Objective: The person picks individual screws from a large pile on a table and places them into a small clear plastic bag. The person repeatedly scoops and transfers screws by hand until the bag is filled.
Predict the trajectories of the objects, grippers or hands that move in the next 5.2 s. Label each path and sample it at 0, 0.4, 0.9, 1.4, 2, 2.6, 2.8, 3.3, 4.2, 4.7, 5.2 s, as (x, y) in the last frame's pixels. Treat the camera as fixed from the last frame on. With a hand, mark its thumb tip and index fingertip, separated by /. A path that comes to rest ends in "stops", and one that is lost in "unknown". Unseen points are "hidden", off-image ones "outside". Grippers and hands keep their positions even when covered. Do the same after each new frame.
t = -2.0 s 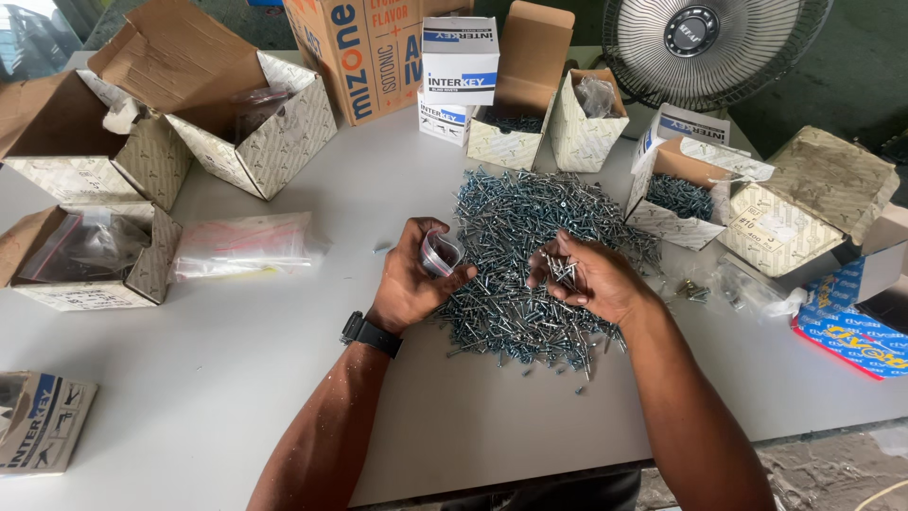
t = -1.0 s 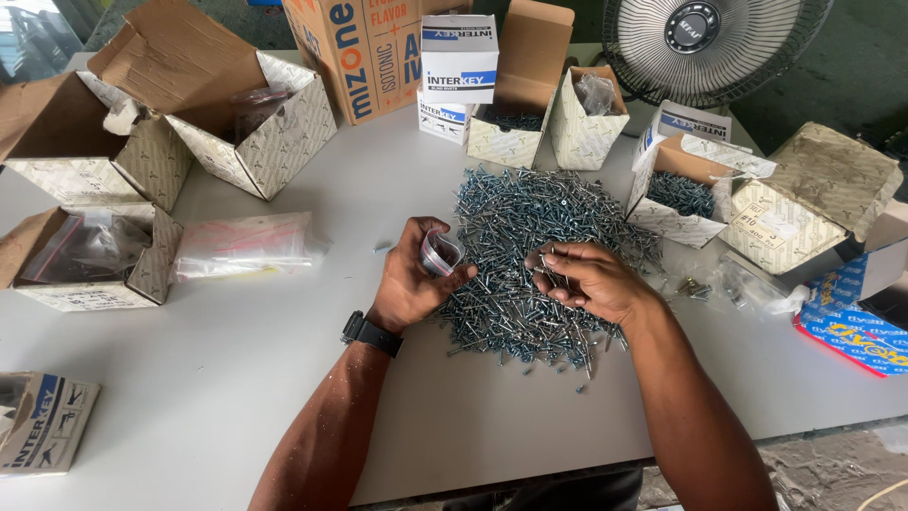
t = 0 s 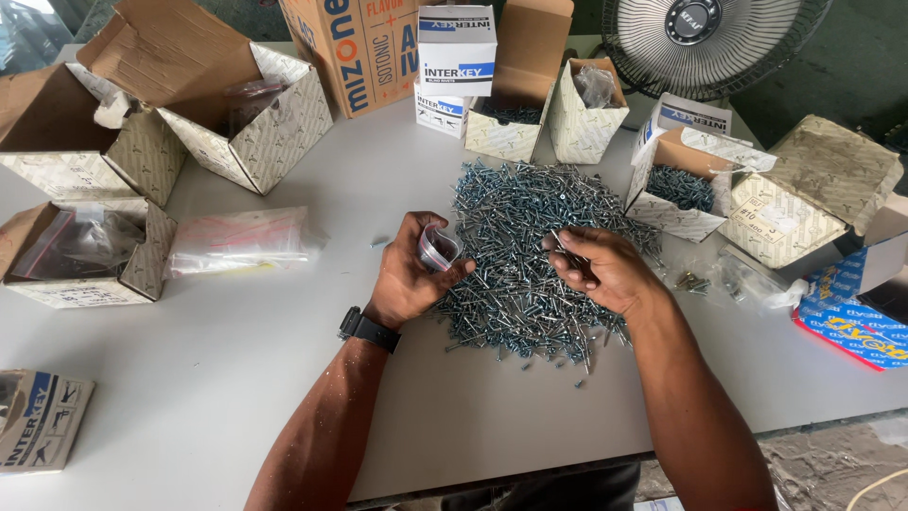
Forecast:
handful of metal screws: (567, 254) (580, 260) (567, 258) (565, 255) (565, 257) (563, 259) (561, 245) hidden hidden (575, 256) (587, 256)
right hand: (563, 239)/(546, 243) (574, 219)/(575, 247) (560, 249)/(542, 240) (552, 238)/(552, 245) (557, 234)/(540, 235) (546, 243)/(548, 248) (539, 248)/(543, 254) (534, 303)/(551, 286) (541, 279)/(540, 279) (555, 271)/(558, 265) (573, 236)/(565, 236)

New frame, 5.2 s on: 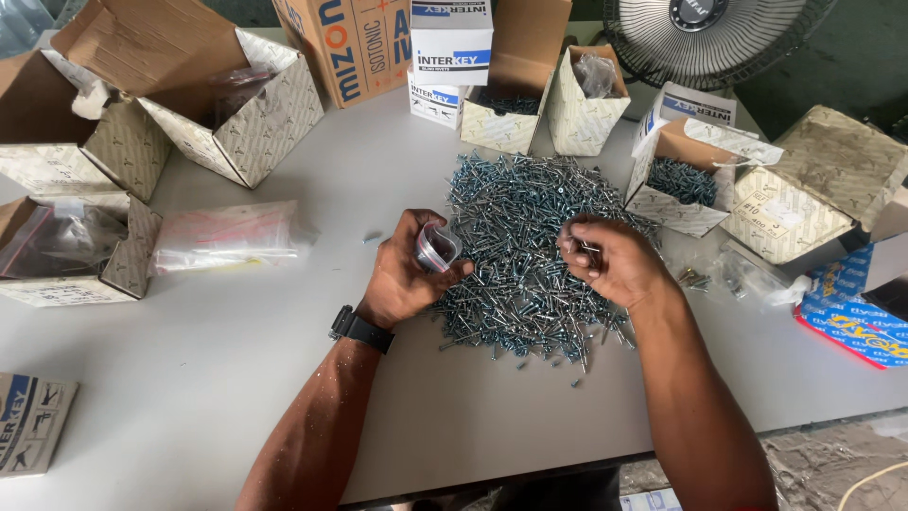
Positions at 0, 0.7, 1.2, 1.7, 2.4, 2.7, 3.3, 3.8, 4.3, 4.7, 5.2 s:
handful of metal screws: (586, 253) (584, 257) (582, 261) (583, 258) (584, 253) (537, 228) (454, 216) (443, 236) hidden hidden hidden
right hand: (571, 231)/(563, 231) (535, 286)/(537, 286) (568, 235)/(566, 249) (561, 302)/(557, 283) (566, 233)/(563, 233) (541, 185)/(523, 208) (477, 169)/(457, 174) (466, 195)/(446, 179) (493, 219)/(487, 200) (515, 265)/(512, 255) (564, 227)/(551, 214)

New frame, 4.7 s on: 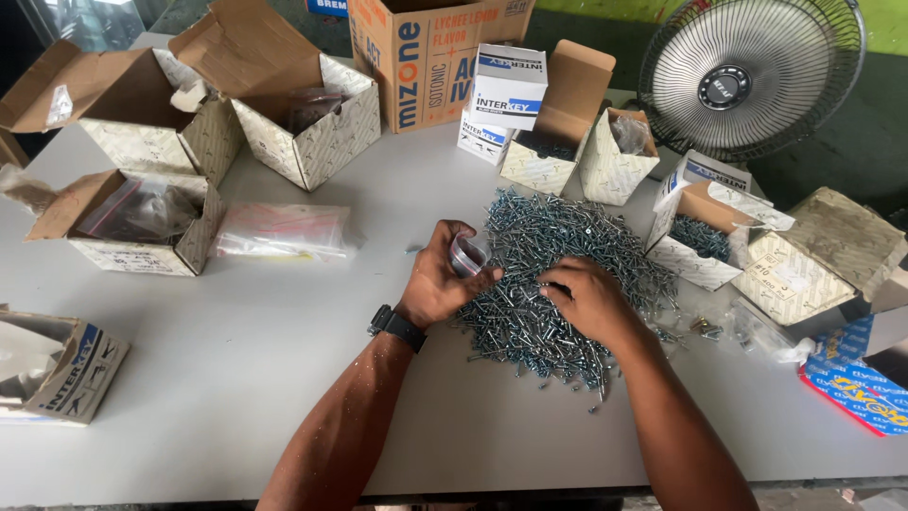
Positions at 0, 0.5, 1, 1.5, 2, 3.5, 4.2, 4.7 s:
right hand: (544, 291)/(541, 282) (593, 262)/(582, 249) (543, 295)/(543, 286) (599, 255)/(590, 254) (563, 282)/(577, 271) (564, 291)/(570, 279) (592, 270)/(589, 273) (569, 284)/(568, 281)

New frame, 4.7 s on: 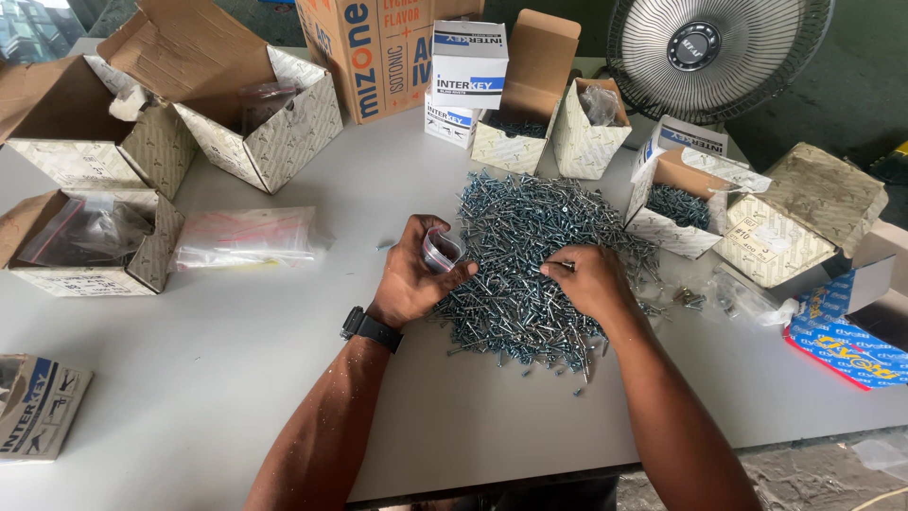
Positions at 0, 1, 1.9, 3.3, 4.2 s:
small clear zip bag: (441, 251) (441, 253) (443, 254) (446, 254) (422, 239)
handful of metal screws: (573, 263) (573, 282) (545, 241) hidden hidden
left hand: (479, 268)/(448, 232) (475, 267)/(446, 231) (479, 275)/(450, 233) (472, 274)/(446, 235) (458, 242)/(427, 218)
right hand: (547, 265)/(546, 262) (552, 297)/(547, 285) (558, 208)/(540, 209) (507, 218)/(418, 193) (478, 245)/(467, 247)

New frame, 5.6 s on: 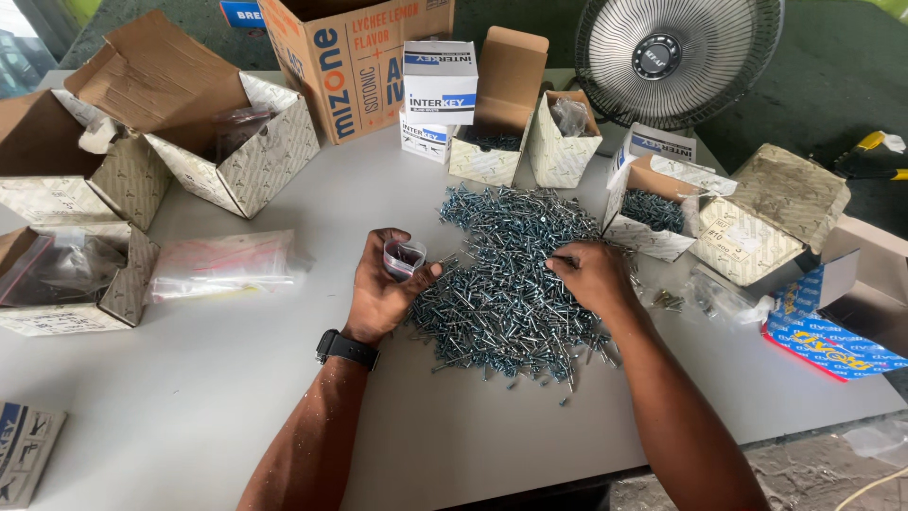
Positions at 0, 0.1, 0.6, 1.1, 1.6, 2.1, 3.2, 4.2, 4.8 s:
small clear zip bag: (402, 261) (403, 261) (405, 260) (406, 261) (417, 263) (388, 281) (432, 264) (403, 279) (420, 291)
handful of metal screws: hidden hidden (592, 255) (577, 248) (561, 240) (546, 232) (446, 241) hidden hidden
left hand: (442, 265)/(412, 243) (443, 264)/(413, 243) (443, 266)/(413, 244) (444, 266)/(414, 244) (452, 274)/(424, 242) (398, 241)/(386, 230) (456, 285)/(429, 245) (429, 256)/(404, 233) (415, 251)/(420, 219)
right hand: (551, 262)/(552, 255) (553, 259)/(550, 255) (583, 237)/(585, 238) (558, 214)/(560, 202) (546, 218)/(552, 216) (550, 214)/(541, 218) (460, 206)/(439, 202) (433, 288)/(437, 275) (430, 281)/(433, 268)

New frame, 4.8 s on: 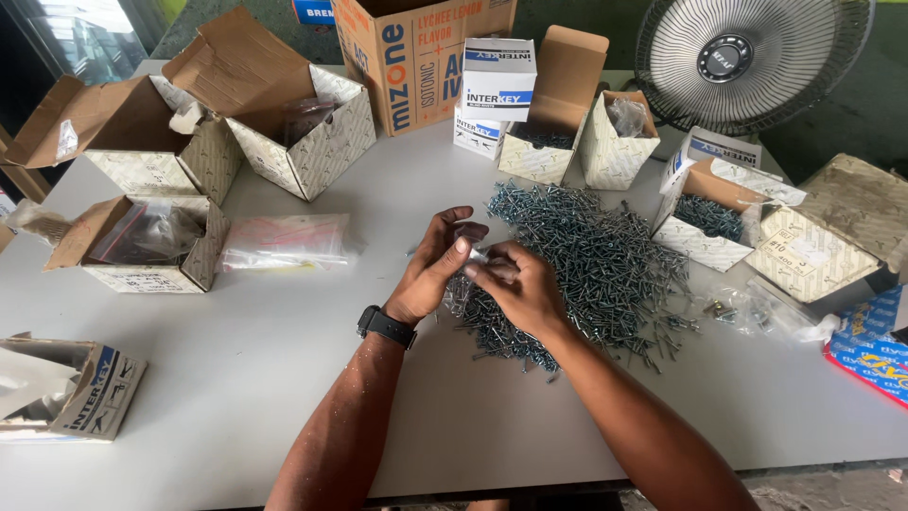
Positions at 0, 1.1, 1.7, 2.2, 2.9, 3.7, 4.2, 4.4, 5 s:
small clear zip bag: (465, 281) (493, 266) (488, 270) (489, 269) (492, 270) (495, 260) (501, 256) (507, 248) (500, 261)
left hand: (465, 240)/(470, 211) (493, 253)/(485, 245) (493, 257)/(490, 253) (493, 259)/(488, 253) (491, 257)/(486, 255) (473, 244)/(469, 239) (508, 264)/(497, 261) (503, 271)/(491, 270) (500, 279)/(495, 265)
right hand: (476, 272)/(479, 260) (515, 249)/(511, 239) (506, 255)/(503, 249) (513, 254)/(510, 249) (515, 255)/(510, 251) (497, 274)/(508, 229) (522, 241)/(527, 227) (528, 240)/(534, 229) (512, 251)/(511, 232)

